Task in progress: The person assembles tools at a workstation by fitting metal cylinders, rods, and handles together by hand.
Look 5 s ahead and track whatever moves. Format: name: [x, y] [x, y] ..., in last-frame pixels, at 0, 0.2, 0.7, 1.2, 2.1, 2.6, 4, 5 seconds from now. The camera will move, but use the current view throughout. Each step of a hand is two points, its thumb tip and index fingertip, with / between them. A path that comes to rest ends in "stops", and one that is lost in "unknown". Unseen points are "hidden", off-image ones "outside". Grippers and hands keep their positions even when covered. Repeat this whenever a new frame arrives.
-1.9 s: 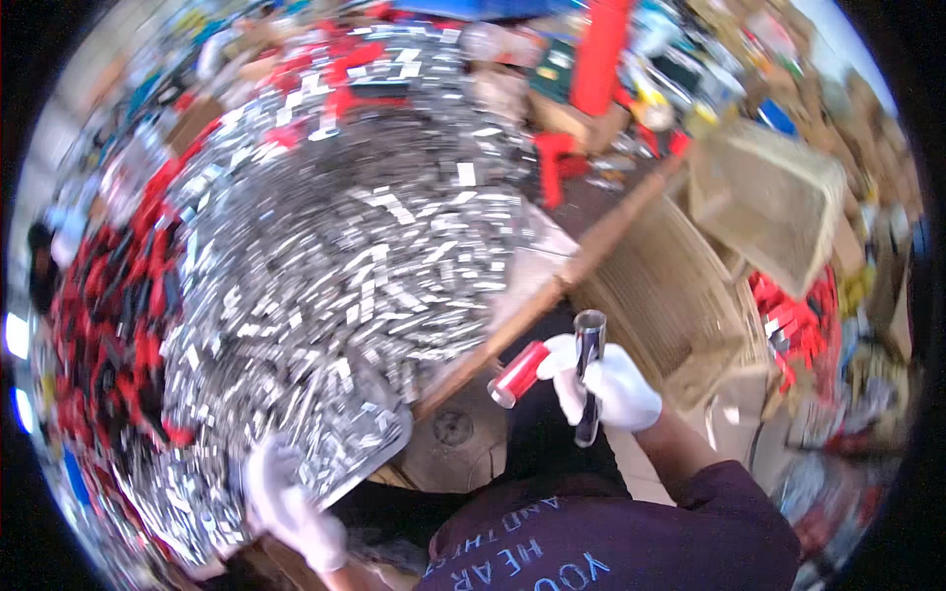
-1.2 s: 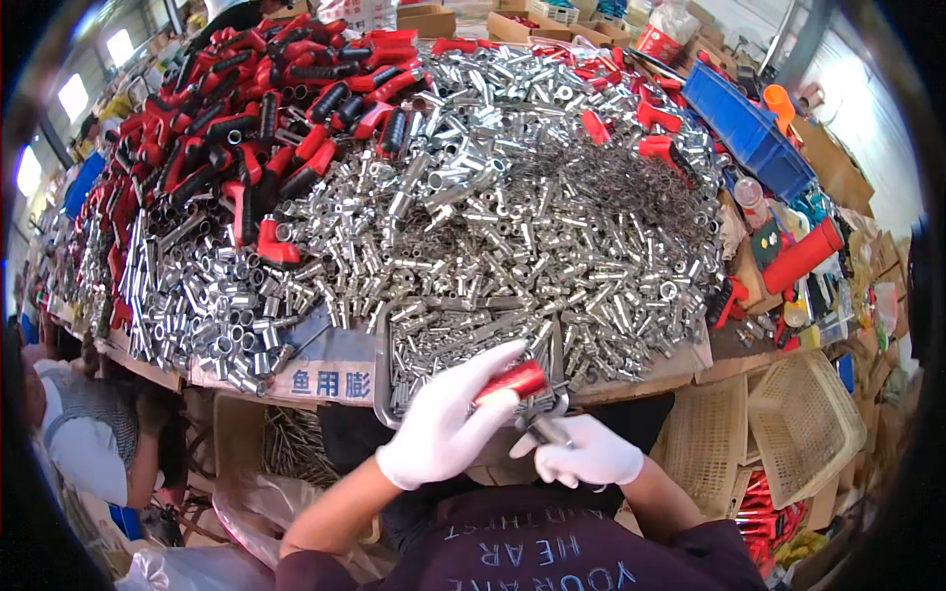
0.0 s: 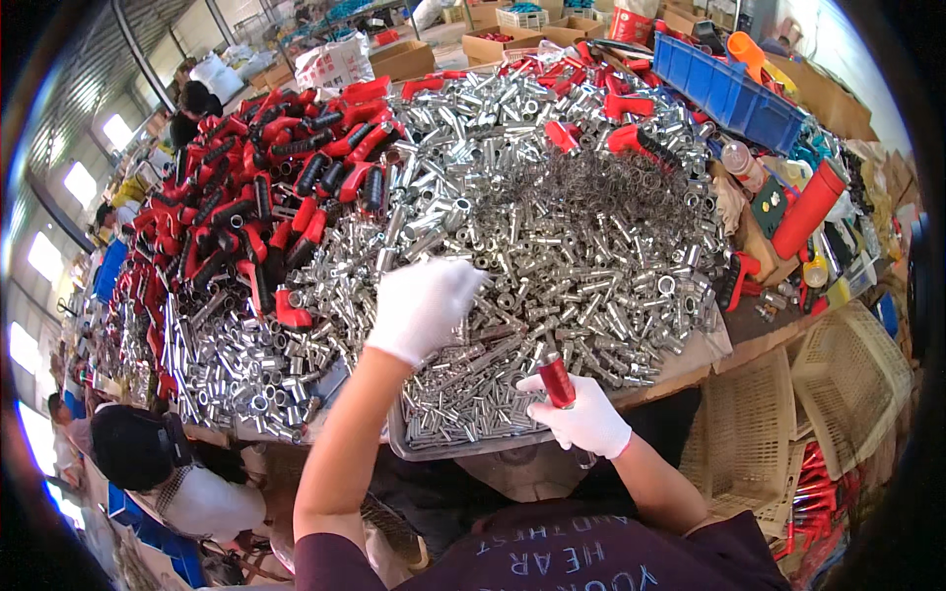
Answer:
red and black pistol-grip handle: [290, 312] [290, 312] [290, 312] [290, 312] [290, 312] [290, 312] [507, 371] [499, 364]
red metal sleeve: [557, 381] [547, 380] [549, 382] [549, 382] [545, 392] [554, 389] [557, 404] [546, 422]
dark steel barrel tube: [575, 428] [572, 431] [571, 434] [570, 435] [569, 436] [573, 436] hidden [578, 471]
small metal insert: hidden hidden hidden [402, 202] [525, 372] [542, 366] hidden hidden
left hand: [476, 299]/[473, 297] [436, 281]/[439, 278] [392, 215]/[381, 206] [390, 211]/[388, 205] [517, 358]/[520, 351] [494, 343]/[485, 324] [515, 380]/[480, 371] [519, 368]/[494, 354]
right hand: [529, 412]/[523, 394] [525, 410]/[519, 393] [527, 411]/[520, 393] [526, 411]/[521, 394] [525, 419]/[522, 401] [534, 414]/[527, 395] [547, 418]/[552, 401] [527, 457]/[512, 441]

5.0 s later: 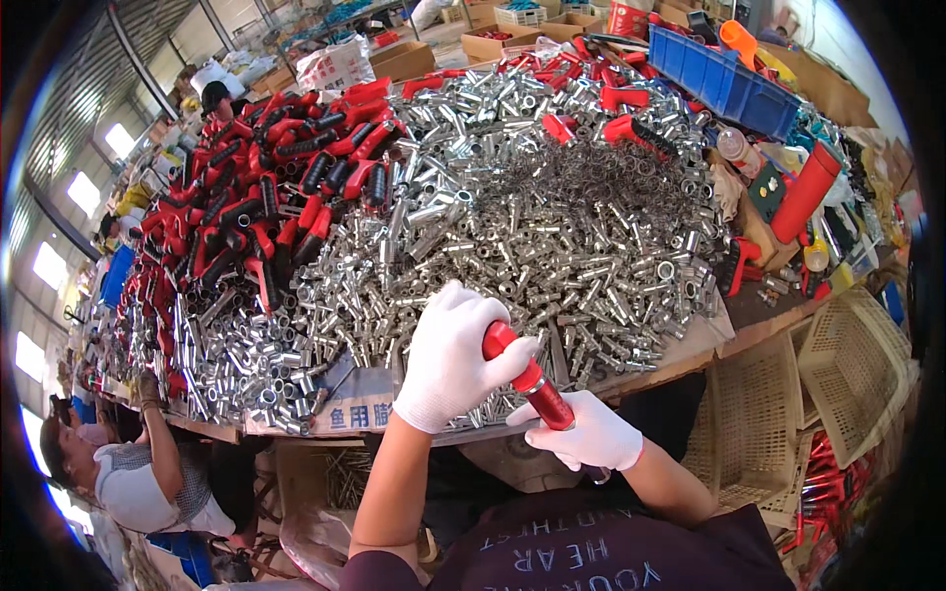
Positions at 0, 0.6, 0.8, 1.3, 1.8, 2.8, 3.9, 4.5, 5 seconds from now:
red and black pistol-grip handle: [501, 344] [523, 285] [531, 280] [481, 403] [511, 336] [500, 335] [517, 278] [533, 297] [524, 294]
red metal sleeve: [550, 405] [544, 399] [544, 398] [602, 400] [557, 367] [551, 402] [542, 394] [538, 420] [537, 411]
dark steel barrel tube: [582, 454] hidden hidden hidden hidden [578, 452] hidden [569, 474] [569, 469]
left hand: [521, 349]/[496, 335] [536, 308]/[504, 326] [544, 308]/[507, 323] [454, 319]/[516, 337] [528, 312]/[491, 325] [519, 331]/[496, 326] [528, 299]/[500, 327] [522, 335]/[480, 327] [497, 317]/[473, 318]
right hand: [531, 439]/[517, 424] [520, 423]/[513, 410] [521, 428]/[513, 420] [589, 425]/[557, 421] [536, 390]/[530, 372] [526, 439]/[511, 426] [516, 411]/[520, 399] [521, 465]/[500, 460] [516, 456]/[498, 450]

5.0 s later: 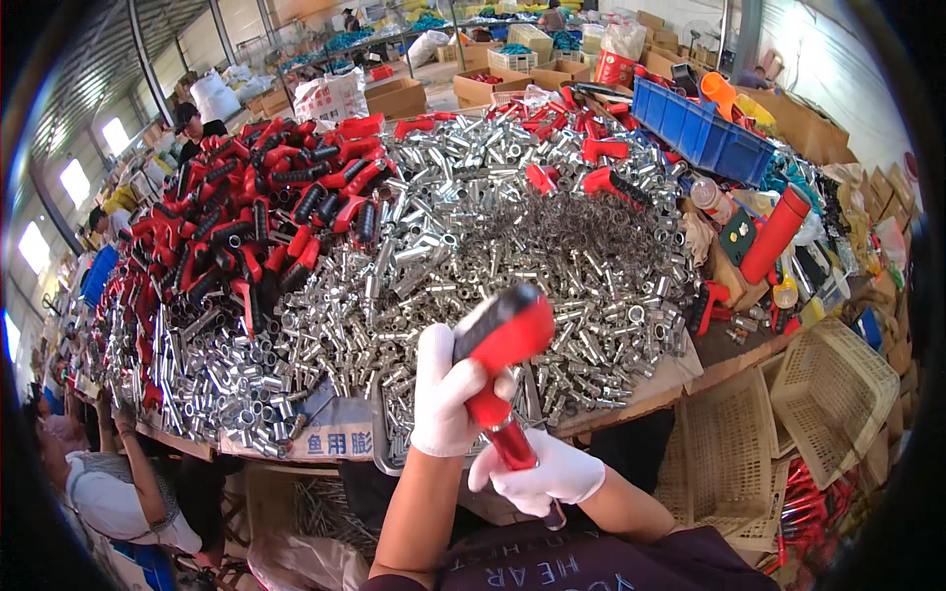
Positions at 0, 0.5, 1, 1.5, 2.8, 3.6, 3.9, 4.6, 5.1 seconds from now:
red and black pistol-grip handle: [503, 337] [519, 324] [392, 437] [481, 377] [505, 350] [503, 340] [508, 336] [573, 295] [632, 416]
red metal sleeve: [511, 445] [514, 421] [516, 491] [513, 426] [507, 445] [507, 436] [508, 436] [557, 390] [577, 422]
dark steel barrel tube: [542, 498] [543, 473] hidden hidden [533, 498] hidden hidden [558, 432] [499, 427]
left hand: [478, 356]/[455, 357] [492, 330]/[482, 339] [375, 380]/[427, 400] [501, 363]/[459, 376] [451, 315]/[511, 321] [498, 335]/[489, 314] [497, 332]/[505, 311] [517, 381]/[514, 346] [365, 379]/[345, 367]
right hand: [492, 485]/[474, 481] [485, 450]/[484, 444] [507, 527]/[477, 524] [493, 441]/[498, 433] [492, 475]/[500, 488] [486, 470]/[483, 486] [488, 473]/[483, 485] [537, 439]/[546, 459] [507, 422]/[480, 415]

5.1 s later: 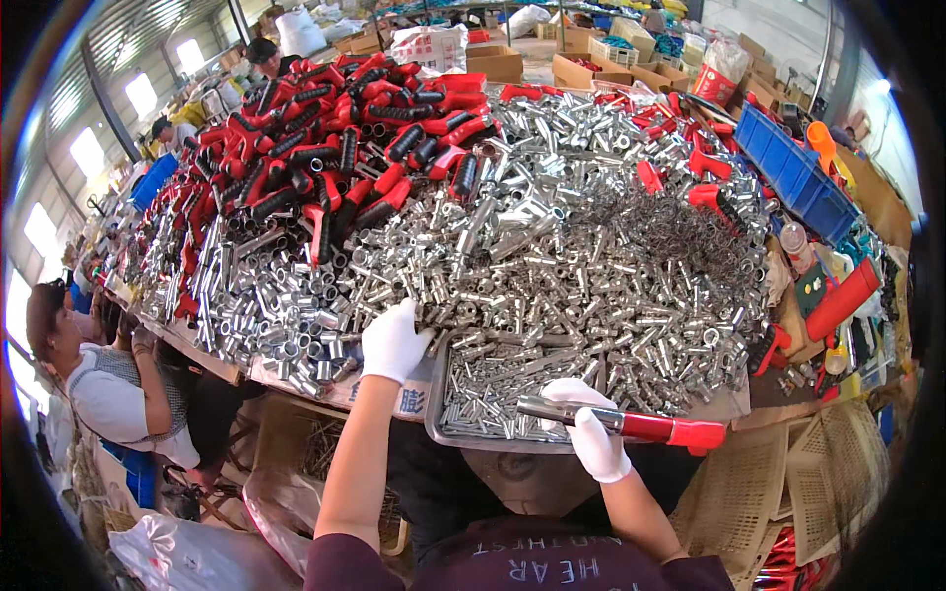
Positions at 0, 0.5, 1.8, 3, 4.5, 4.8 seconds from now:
red and black pistol-grip handle: [698, 434] [690, 422] [687, 429] [688, 425] [704, 526] [704, 520]
red metal sleeve: [646, 427] [645, 417] [645, 422] [649, 415] [674, 506] [671, 504]
dark steel barrel tube: [569, 414] [572, 407] [573, 408] [582, 399] [621, 469] [615, 472]
stepped steel nozzle rod: hidden [419, 314] [511, 397] [524, 388] [566, 430] [557, 438]
short silver metal collar: hidden hidden hidden [384, 316] [586, 473] [577, 494]
left hand: [430, 332]/[412, 314] [418, 323]/[408, 318] [499, 403]/[499, 384] [358, 308]/[373, 304] [579, 476]/[588, 458] [583, 493]/[589, 483]
right hand: [580, 411]/[552, 397] [585, 400]/[556, 391] [572, 408]/[556, 389] [570, 406]/[562, 383] [612, 474]/[606, 445] [605, 476]/[599, 446]

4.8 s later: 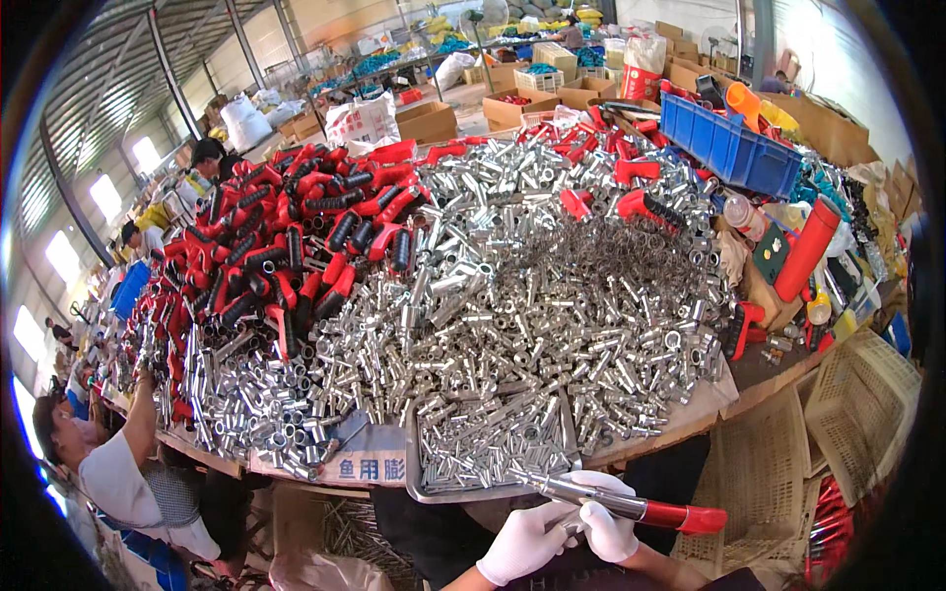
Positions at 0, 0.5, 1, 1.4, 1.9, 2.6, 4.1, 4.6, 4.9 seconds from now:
red and black pistol-grip handle: [704, 520] [700, 545] [708, 526] [687, 521] [690, 519] hidden hidden [710, 520] [710, 506]
dark steel barrel tube: [597, 498] [600, 499] [609, 491] [600, 493] [599, 491] [624, 464] [614, 494] [605, 492] [607, 501]
stepped steel nozzle rod: [531, 479] [540, 468] [551, 467] [545, 470] [547, 467] [583, 429] [563, 470] [544, 472] [536, 492]
short silver metal collar: [569, 525] [573, 531] [576, 512] [575, 510] [576, 512] [575, 512] [509, 545] [500, 502] [507, 491]
left hand: [574, 523]/[580, 511] [574, 528]/[582, 504] [570, 519]/[573, 500] [577, 514]/[579, 517] [579, 506]/[574, 526] [564, 521]/[608, 487] [507, 526]/[514, 543] [501, 510]/[515, 504] [507, 490]/[518, 478]
right hand: [586, 504]/[576, 477] [579, 512]/[582, 478] [594, 500]/[587, 471] [587, 498]/[580, 466] [594, 494]/[585, 463] [615, 465]/[616, 434] [595, 502]/[593, 467] [588, 513]/[585, 476] [592, 518]/[581, 481]

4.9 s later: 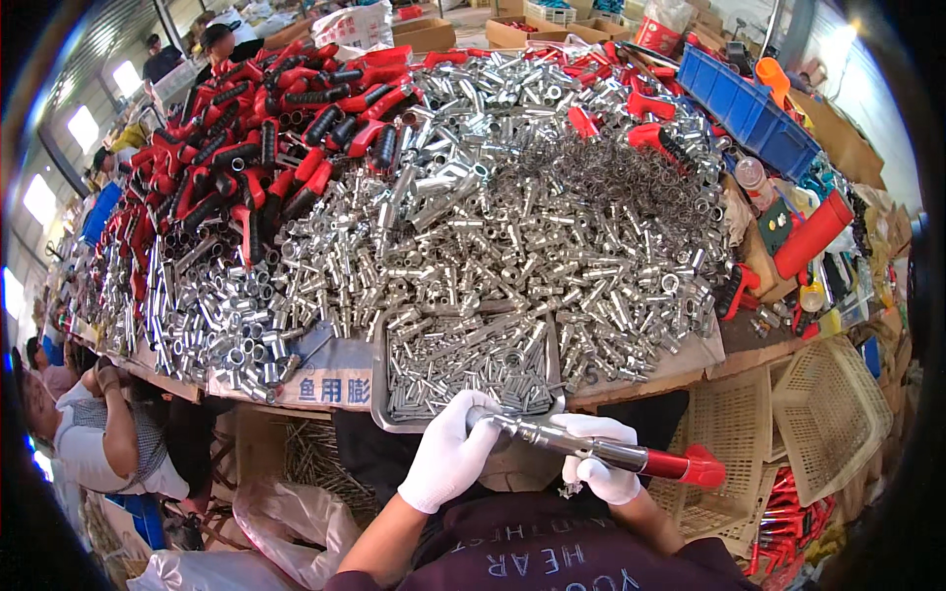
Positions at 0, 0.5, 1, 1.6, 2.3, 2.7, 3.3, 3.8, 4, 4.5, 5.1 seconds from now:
red and black pistol-grip handle: [702, 470] [698, 460] [672, 449] [676, 442] [682, 433] [698, 426] [708, 431] [716, 421] [709, 419] [747, 361] [739, 343]
red metal sleeve: [665, 464] [661, 457] [650, 446] [660, 415] [641, 436] [668, 426] [685, 420] [686, 413] [684, 415] [686, 395] [678, 383]
dark steel barrel tube: [594, 448] [589, 440] [575, 425] [601, 389] [568, 434] [607, 412] [635, 408] [630, 403] [622, 398] [607, 429] [607, 419]
stepped steel nozzle rod: [517, 428] [513, 425] [518, 405] [552, 371] hidden hidden hidden hidden hidden hidden hidden
short silver metal collar: [485, 424] [486, 408] [482, 409] [442, 388] [502, 440] [547, 418] [577, 413] [572, 414] [557, 422] [562, 449] [564, 441]
left hand: [485, 423]/[497, 409] [485, 420]/[497, 382] [504, 429]/[491, 403] [454, 402]/[454, 380] [503, 452]/[489, 433] [536, 423]/[530, 401] [556, 416]/[558, 397] [557, 413]/[565, 364] [557, 422]/[564, 367] [559, 471]/[562, 455] [570, 441]/[562, 440]
right hand: [577, 464]/[568, 421] [575, 461]/[563, 421] [580, 439]/[557, 412] [600, 403]/[578, 376] [546, 451]/[532, 419] [584, 415]/[573, 388] [611, 404]/[600, 380] [606, 402]/[590, 382] [607, 398]/[591, 380] [572, 431]/[578, 417] [568, 423]/[578, 416]

